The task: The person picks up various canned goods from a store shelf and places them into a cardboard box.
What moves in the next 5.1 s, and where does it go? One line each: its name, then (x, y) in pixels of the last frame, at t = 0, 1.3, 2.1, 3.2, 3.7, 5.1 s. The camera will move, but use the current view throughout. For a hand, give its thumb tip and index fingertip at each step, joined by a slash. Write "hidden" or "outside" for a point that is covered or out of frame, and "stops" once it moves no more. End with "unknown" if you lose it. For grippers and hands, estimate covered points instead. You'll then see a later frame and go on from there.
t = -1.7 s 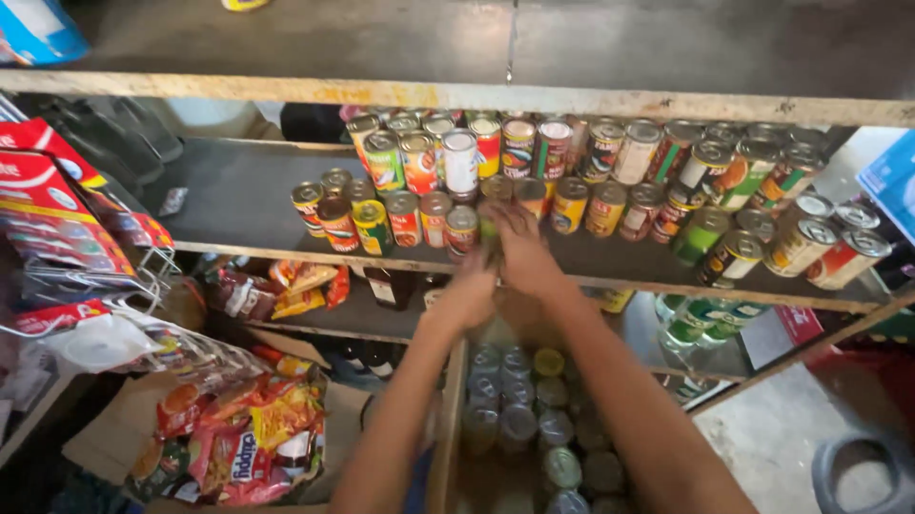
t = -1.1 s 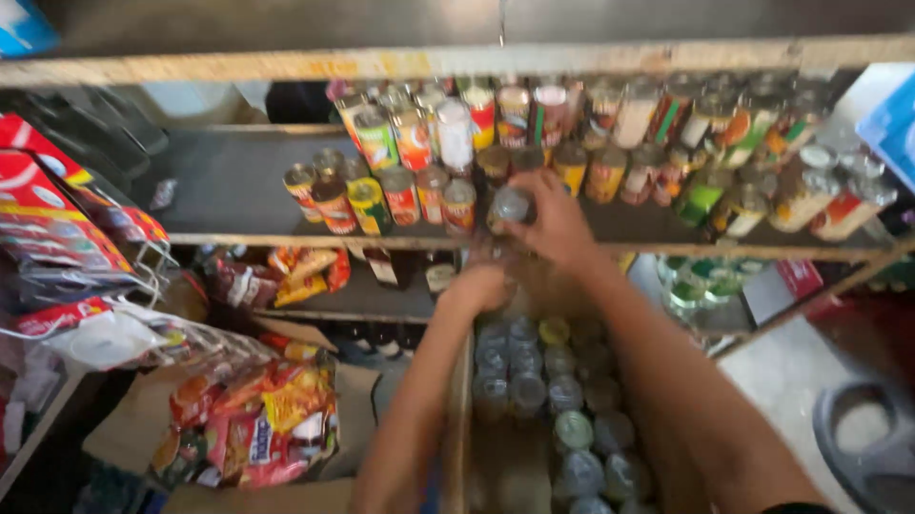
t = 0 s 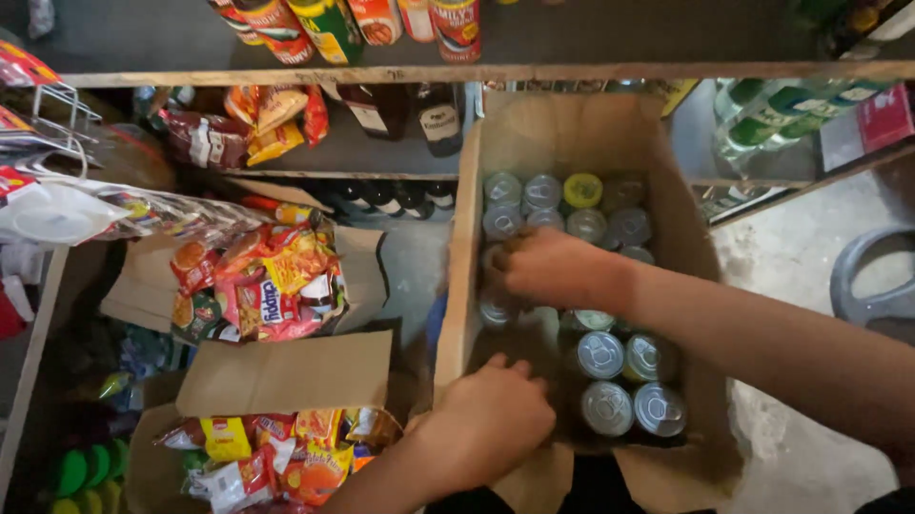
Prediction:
red Family's can: (457, 29) (461, 51) (536, 306) hidden hidden hidden
black and yellow can: (862, 24) (862, 24) hidden (909, 25) outside (598, 14)
bright green can: (808, 2) (808, 2) (808, 2) (808, 2) hidden (652, 33)
left hand: (517, 435)/(515, 426) (490, 176)/(481, 142) (492, 377)/(488, 377) (672, 162)/(691, 75) (696, 139)/(685, 26) (619, 32)/outside
right hand: (526, 286)/(514, 274) (451, 70)/(469, 16) (552, 333)/(513, 282) (866, 38)/outside (827, 24)/outside (675, 39)/outside

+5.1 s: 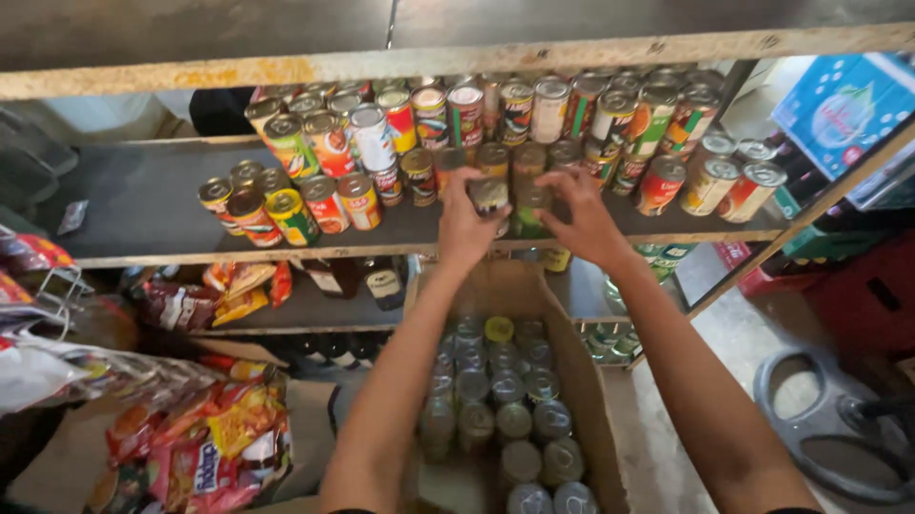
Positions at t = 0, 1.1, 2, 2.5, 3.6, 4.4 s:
cardboard box of cans: (508, 400) (508, 400) (522, 410) (495, 426) (503, 438) (510, 440)
black and yellow can: (489, 201) (470, 415) hidden hidden hidden hidden
left hand: (506, 210)/(475, 177) (466, 443)/(451, 398) (420, 379)/(414, 380) (501, 511)/(441, 501) (462, 330)/(470, 287) (472, 342)/(466, 338)
right hand: (539, 214)/(543, 179) (496, 443)/(455, 383) (583, 332)/(557, 300) (520, 305)/(492, 291) (559, 355)/(552, 301) (558, 330)/(568, 324)

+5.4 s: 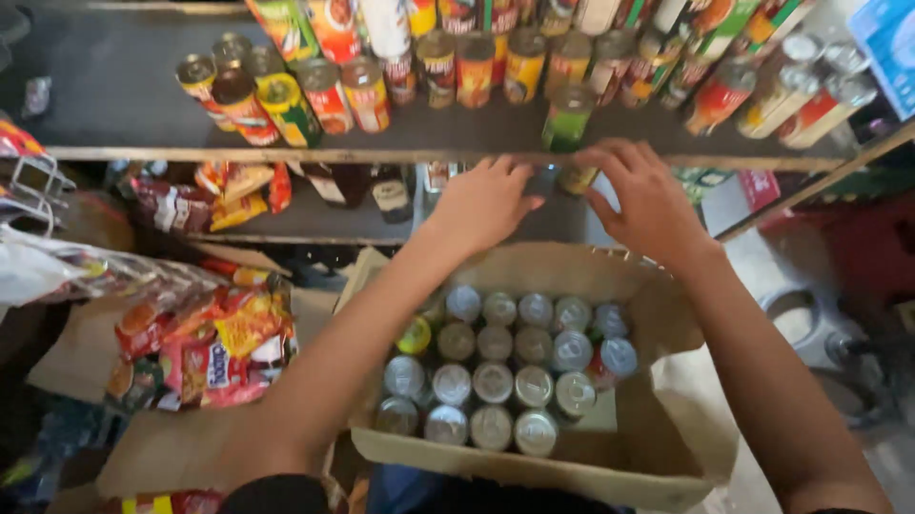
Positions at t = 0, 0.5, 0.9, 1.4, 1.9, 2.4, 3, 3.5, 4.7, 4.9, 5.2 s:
bright green can: (568, 117) (568, 118) (594, 118) (620, 375) (599, 383) stops
red and orange can: (475, 69) (475, 69) (475, 69) (475, 69) (475, 69) (475, 69) (475, 103) (613, 341) (557, 419) stops
dark-labeled can: (436, 69) (436, 69) (436, 69) (436, 69) (436, 69) (436, 69) (436, 69) (436, 69) (436, 69) (436, 69) (418, 94)
left hand: (538, 205)/(529, 168) (531, 182)/(535, 149) (573, 201)/(565, 190) (541, 415)/(566, 405) (551, 329)/(559, 316) (489, 209)/(469, 133) (489, 209)/(471, 138) (519, 377)/(540, 372) (464, 176)/(457, 117) (454, 200)/(436, 132) (454, 198)/(429, 129)
right hand: (591, 194)/(583, 158) (560, 128)/(581, 91) (582, 143)/(605, 77) (648, 393)/(597, 348) (600, 328)/(585, 291) (499, 123)/(479, 65) (477, 125)/(494, 91) (642, 365)/(583, 325) (462, 164)/(463, 97) (448, 148)/(428, 67) (412, 113)/(413, 91)

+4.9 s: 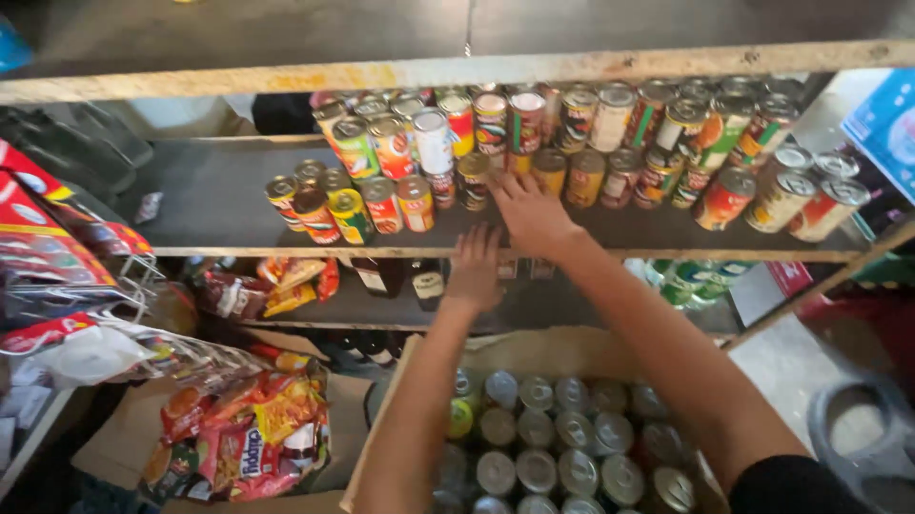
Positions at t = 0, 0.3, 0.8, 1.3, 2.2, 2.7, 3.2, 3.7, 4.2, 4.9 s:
dark-labeled can: (473, 181) (479, 196) (551, 231) (702, 504) outside stops
yellow can with dark oval logo: (549, 173) (549, 173) (549, 173) (549, 173) (549, 173) (552, 171) (542, 188) (501, 267) (454, 376) (471, 371)
left hand: (510, 288)/(494, 228) (510, 286)/(487, 225) (530, 261)/(513, 206) (613, 513)/(642, 504) (569, 383)/(588, 358) (524, 296)/(511, 233) (523, 290)/(513, 234) (504, 275)/(460, 205) (462, 373)/(481, 298) (540, 279)/(525, 198)
right hand: (508, 243)/(492, 177) (475, 213)/(476, 196) (550, 238)/(565, 185) outside/(662, 484) (638, 385)/(608, 352) (540, 230)/(547, 172) (544, 206)/(546, 196) (528, 255)/(524, 242) (476, 377)/(468, 364) (541, 256)/(528, 219)

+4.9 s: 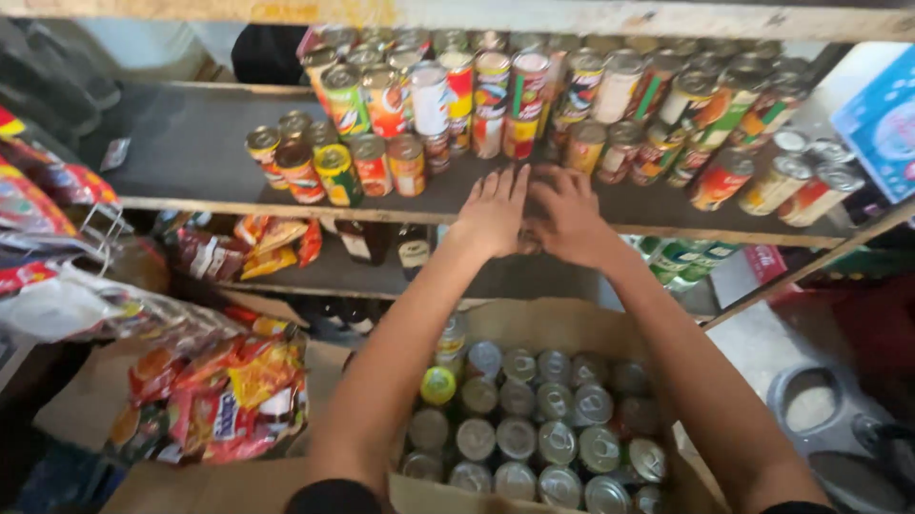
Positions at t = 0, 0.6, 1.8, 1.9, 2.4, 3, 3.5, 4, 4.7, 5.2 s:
yellow 555 can: (582, 148) (593, 163) (509, 343) (504, 349) (497, 346) (492, 354) (492, 354) (492, 354) hidden hidden
orange 555 can: (407, 164) (407, 164) (407, 164) (407, 164) (407, 164) (407, 164) (404, 169) (438, 170) (539, 355) (540, 367)
left hand: (529, 252)/(519, 164) (558, 235)/(560, 194) (477, 312)/(496, 280) (478, 314)/(500, 288) (508, 290)/(518, 290) (529, 266)/(507, 213) (411, 203)/(398, 155) (454, 184)/(427, 174) (522, 337)/(502, 313) (519, 334)/(531, 302)
right hand: (533, 227)/(523, 186) (575, 181)/(599, 166) (538, 364)/(486, 341) (537, 366)/(482, 344) (535, 341)/(501, 331) (570, 224)/(569, 194) (459, 224)/(443, 175) (443, 219)/(451, 145) (542, 372)/(527, 315) (532, 377)/(533, 332)

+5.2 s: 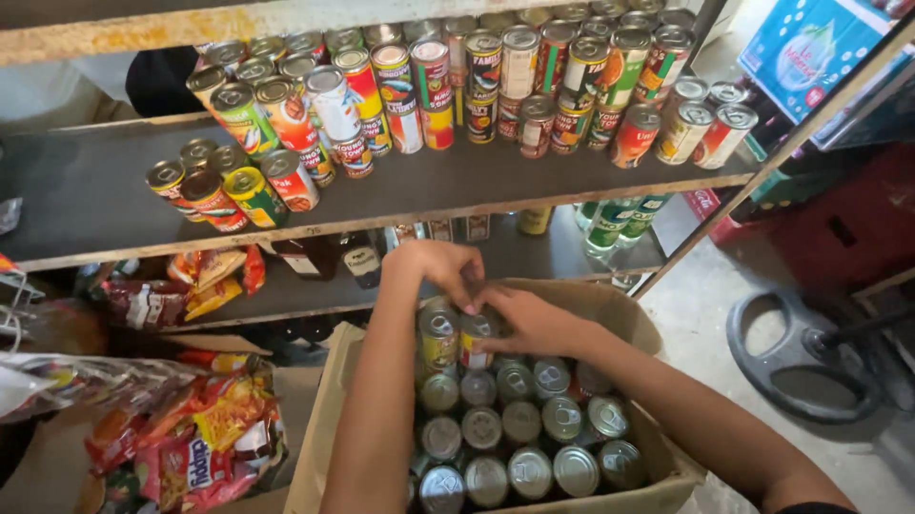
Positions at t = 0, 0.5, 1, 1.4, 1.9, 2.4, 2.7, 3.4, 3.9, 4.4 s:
reddish-brown can: (536, 126) (536, 126) (546, 119) (537, 119) (552, 174) (536, 309) (513, 326) (508, 335) (504, 337) (506, 324)
left hand: (466, 314)/(475, 281) (484, 296)/(494, 264) (555, 179)/(543, 114) (546, 143)/(526, 114) (556, 166)/(529, 133) (530, 331)/(541, 261) (504, 343)/(525, 290) (485, 329)/(507, 315) (487, 332)/(499, 312) (571, 236)/(592, 191)
right hand: (479, 351)/(474, 309) (519, 285)/(516, 258) (575, 178)/(572, 160) (573, 182)/(569, 168) (572, 179)/(574, 160) (547, 334)/(518, 268) (522, 343)/(510, 279) (517, 343)/(526, 317) (514, 341)/(515, 319) (607, 216)/(605, 190)

